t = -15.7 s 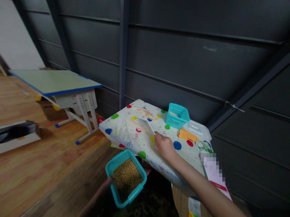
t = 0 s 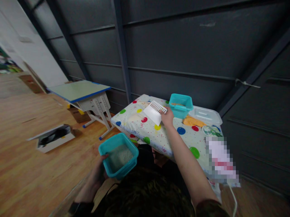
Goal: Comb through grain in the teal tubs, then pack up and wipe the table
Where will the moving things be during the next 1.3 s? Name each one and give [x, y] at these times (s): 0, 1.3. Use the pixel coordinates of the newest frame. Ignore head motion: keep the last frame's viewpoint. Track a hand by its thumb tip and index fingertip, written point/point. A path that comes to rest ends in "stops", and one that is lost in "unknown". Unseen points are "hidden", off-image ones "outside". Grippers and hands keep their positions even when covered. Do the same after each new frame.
white plastic comb scraper: [155, 112] [147, 115]
right hand: [160, 111]/[162, 108] [153, 113]/[154, 109]

